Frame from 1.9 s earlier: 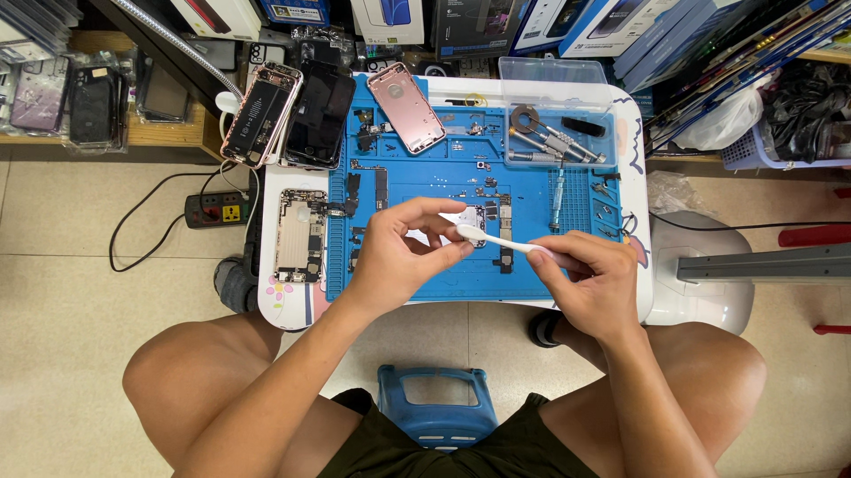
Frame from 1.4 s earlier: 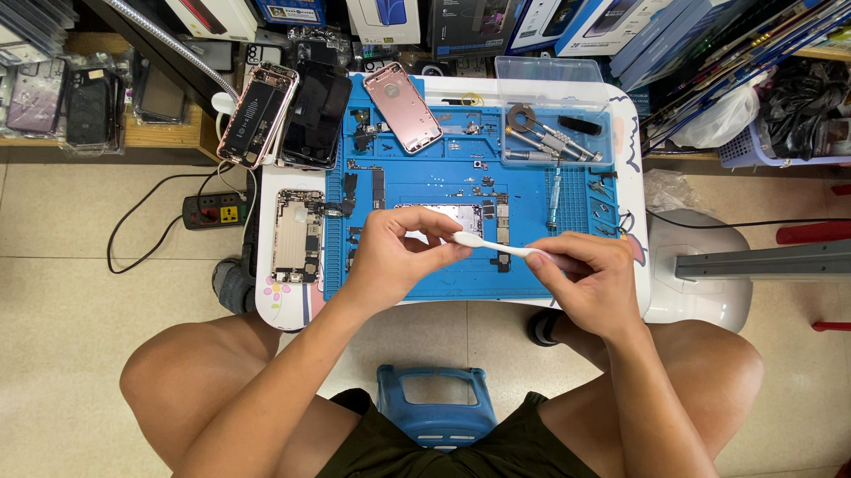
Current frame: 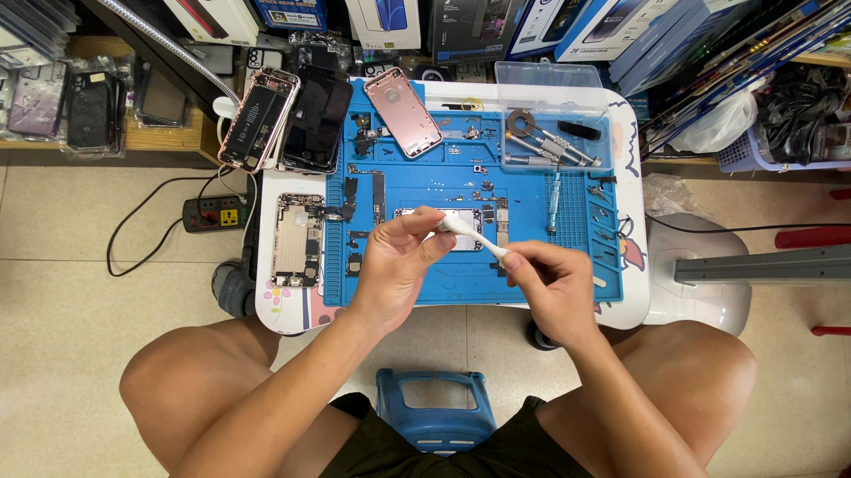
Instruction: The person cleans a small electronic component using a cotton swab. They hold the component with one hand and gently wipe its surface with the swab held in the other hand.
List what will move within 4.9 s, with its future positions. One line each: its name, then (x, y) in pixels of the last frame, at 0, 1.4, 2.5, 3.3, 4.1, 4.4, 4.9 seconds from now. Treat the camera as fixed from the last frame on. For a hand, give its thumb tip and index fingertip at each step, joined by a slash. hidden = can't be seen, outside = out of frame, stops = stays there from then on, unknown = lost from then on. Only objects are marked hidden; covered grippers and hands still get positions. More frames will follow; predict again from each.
white toothbrush: (519, 258) (526, 250) (525, 249) (526, 250) (530, 242) (528, 241) (523, 253)
left hand: (452, 238)/(445, 212) (461, 238)/(462, 217) (458, 234)/(462, 212) (455, 226)/(461, 221) stops
right hand: (505, 253)/(494, 257) (522, 248)/(518, 248) (520, 246)/(517, 245) (524, 249)/(519, 253) (529, 241)/(527, 242) (530, 239)/(529, 239) (517, 253)/(515, 254)

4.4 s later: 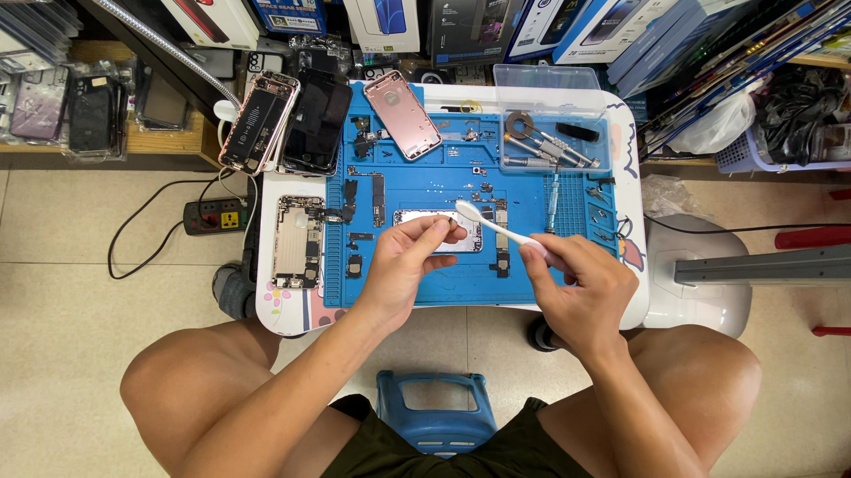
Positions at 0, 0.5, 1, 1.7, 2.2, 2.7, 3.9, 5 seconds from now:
white toothbrush: (527, 242) (522, 254) (526, 245) (526, 247) (550, 253) (540, 296) (608, 247) (666, 216)
tiny dark electronic component: (449, 220) (445, 222) (443, 219) (447, 222) (469, 239) hidden hidden hidden
left hand: (446, 223)/(460, 223) (450, 226)/(458, 222) (436, 220)/(441, 216) (440, 221)/(447, 219) (469, 240)/(472, 242) (508, 285)/(511, 285) (498, 278)/(498, 276) (473, 246)/(474, 251)
right hand: (529, 240)/(528, 240) (516, 253)/(514, 255) (529, 245)/(523, 250) (530, 249)/(522, 252) (552, 256)/(537, 253) (520, 289)/(517, 283) (605, 257)/(608, 253) (661, 221)/(664, 205)

